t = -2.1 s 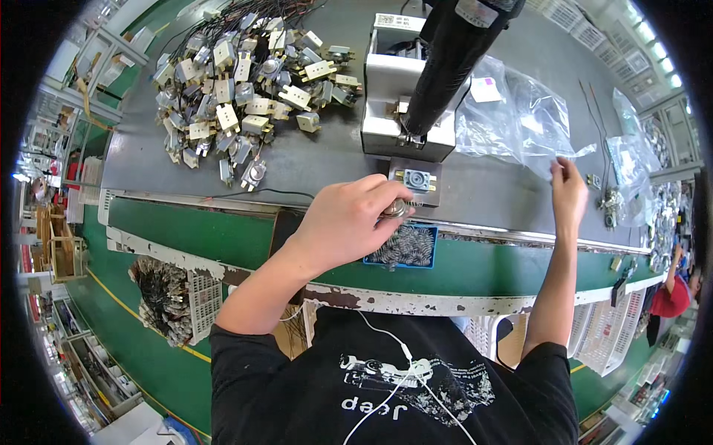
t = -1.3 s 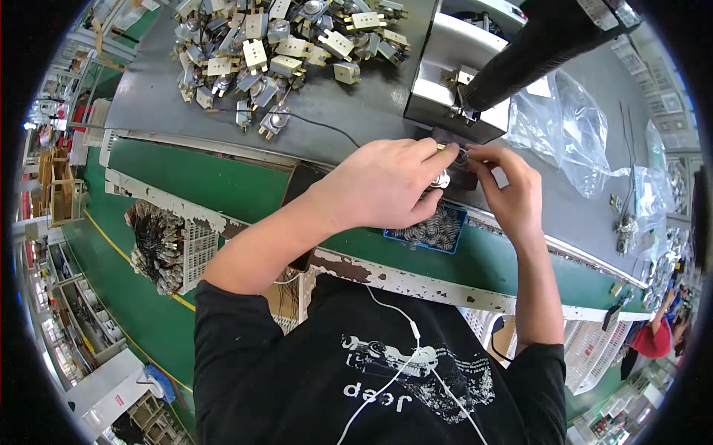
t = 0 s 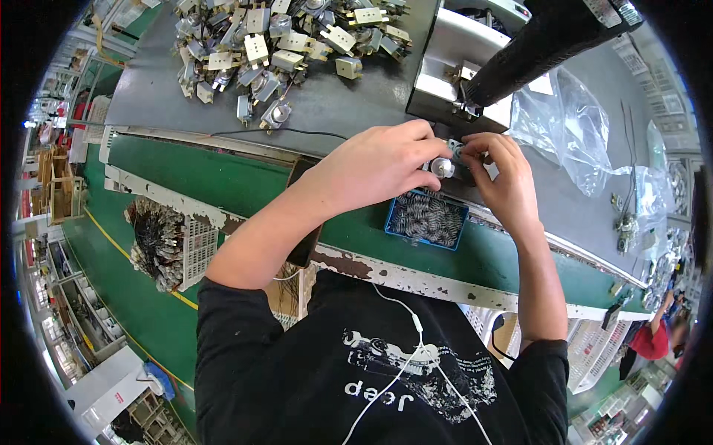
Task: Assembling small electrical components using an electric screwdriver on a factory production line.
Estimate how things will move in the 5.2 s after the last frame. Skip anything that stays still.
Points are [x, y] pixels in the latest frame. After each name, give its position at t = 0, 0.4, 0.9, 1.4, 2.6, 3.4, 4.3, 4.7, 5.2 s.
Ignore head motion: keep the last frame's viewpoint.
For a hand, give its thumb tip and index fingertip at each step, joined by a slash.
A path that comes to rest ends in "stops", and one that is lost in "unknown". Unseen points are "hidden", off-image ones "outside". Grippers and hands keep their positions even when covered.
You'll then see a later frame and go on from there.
black electric screwdriver: [544, 44] [544, 44] [544, 44] [578, 70] [584, 114] [564, 115] [545, 100] [549, 105] [558, 115]
round metal cap with capillary wire: [442, 167] [459, 166] [458, 164] [465, 150] [462, 153] [464, 154] [464, 152] [466, 153] [470, 153]
left hand: [435, 185]/[442, 155] [447, 189]/[459, 152] [444, 176]/[462, 151] [452, 156]/[466, 137] [450, 164]/[455, 145] [454, 163]/[449, 148] [456, 160]/[451, 147] stops
right hand: [470, 161]/[471, 149] [460, 174]/[465, 140] [467, 173]/[475, 138] [561, 40]/[592, 5] [580, 74]/[565, 46] [541, 76]/[605, 47] [527, 69]/[530, 46] [535, 69]/[525, 53] [561, 85]/[554, 56]

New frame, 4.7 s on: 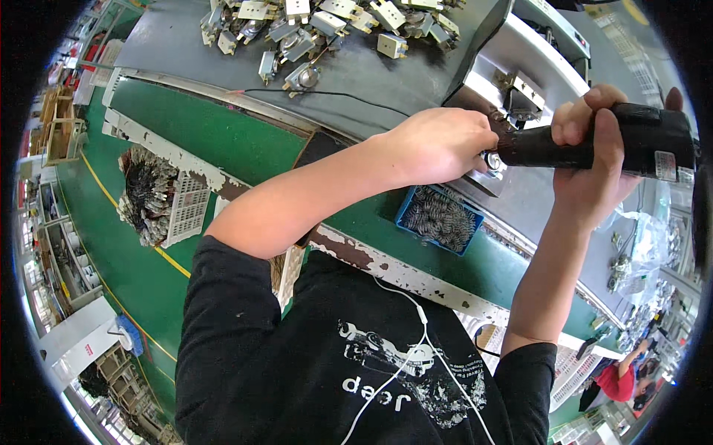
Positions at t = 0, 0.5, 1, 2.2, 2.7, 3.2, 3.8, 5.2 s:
right hand: [599, 105]/[591, 86] [613, 126]/[611, 96] [590, 106]/[643, 78] [604, 112]/[649, 94] [611, 124]/[654, 101] [604, 112]/[633, 78] [607, 124]/[604, 94] [592, 98]/[578, 75]

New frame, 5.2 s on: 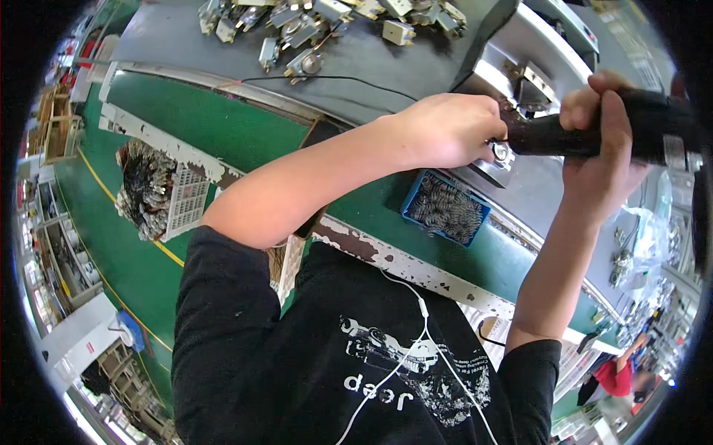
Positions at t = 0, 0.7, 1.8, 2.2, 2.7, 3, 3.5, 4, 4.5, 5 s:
black electric screwdriver: [605, 129] [606, 131] [598, 104] [604, 124] [603, 124] [603, 133] [601, 130] [630, 128] [625, 115] [615, 82]
right hand: [605, 94]/[591, 70] [618, 110]/[618, 72] unknown

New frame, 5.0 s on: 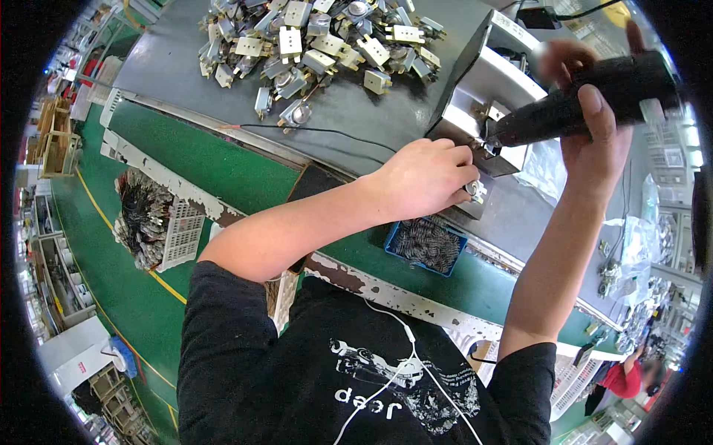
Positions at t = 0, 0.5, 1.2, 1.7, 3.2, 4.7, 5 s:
black electric screwdriver: [588, 102] [589, 131] [585, 182] [583, 177] [594, 113] stops
round metal cap with capillary wire: [301, 112] [301, 112] [301, 112] [301, 112] [301, 112] [399, 199] [454, 220]
thermostat body with brass terminals: [295, 116] [295, 116] [295, 116] [295, 116] [295, 116] [397, 206] [453, 228]
left hand: [463, 198]/[471, 180] [465, 199]/[471, 180] [467, 198]/[470, 178] [464, 199]/[473, 179] [205, 244]/[196, 234] [394, 215]/[380, 178] [374, 158]/[384, 141]
right hand: [584, 92]/[610, 27] [590, 95]/[586, 82] [571, 146]/[580, 133] [558, 142]/[564, 139] unknown

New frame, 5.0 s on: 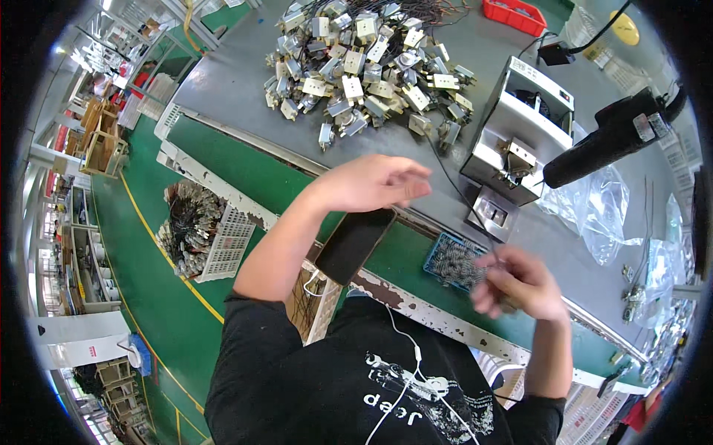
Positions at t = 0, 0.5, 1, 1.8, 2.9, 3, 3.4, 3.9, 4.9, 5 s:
black electric screwdriver: [607, 140] [607, 140] [607, 140] [607, 140] [620, 190] [618, 209] [611, 204] [594, 201] [599, 203] [604, 206]
round metal cap with capillary wire: [484, 244] [550, 273] [553, 228] [498, 210] [498, 214] stops
thermostat body with brass terminals: [481, 250] [547, 279] [546, 225] [492, 209] [501, 217] stops
left hand: [417, 188]/[426, 175] [428, 144]/[442, 128] [479, 212]/[501, 197] [436, 185]/[435, 176] [485, 220]/[500, 212] [488, 225]/[500, 213] [489, 226]/[500, 213] [490, 224]/[499, 214] [496, 225]/[506, 211] [499, 225]/[509, 210]
right hand: [489, 268]/[475, 260] [546, 271]/[540, 253] [541, 237]/[548, 209] [490, 224]/[498, 202] [634, 184]/[631, 129] [666, 205]/[647, 132] [635, 248]/[614, 144] [571, 170]/[626, 140] [585, 186]/[599, 131] [593, 189]/[617, 120]

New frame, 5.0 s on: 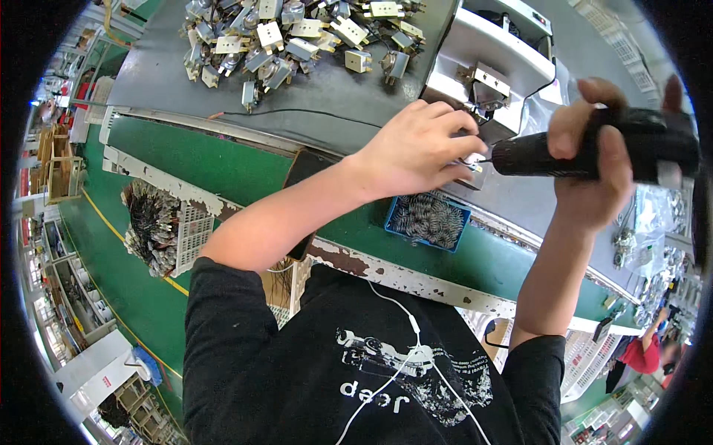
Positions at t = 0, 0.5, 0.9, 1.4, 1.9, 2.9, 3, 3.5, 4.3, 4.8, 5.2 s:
black electric screwdriver: [596, 148] [622, 177] [577, 122] [561, 109] [559, 106] [609, 138] [613, 136] [611, 53] stops
round metal cap with capillary wire: [468, 161] [467, 160] [463, 154] [463, 157] [463, 156] [472, 145] [467, 142] [435, 146] [619, 175] [626, 267] hidden
left hand: [468, 170]/[479, 152] [506, 35]/[512, 2] [451, 166]/[460, 147] [453, 166]/[452, 148] [452, 168]/[451, 145] [452, 160]/[466, 139] [447, 156]/[464, 134] [409, 145]/[431, 134] [348, 125]/[365, 89] [377, 141]/[397, 118] [348, 94]/[345, 75]

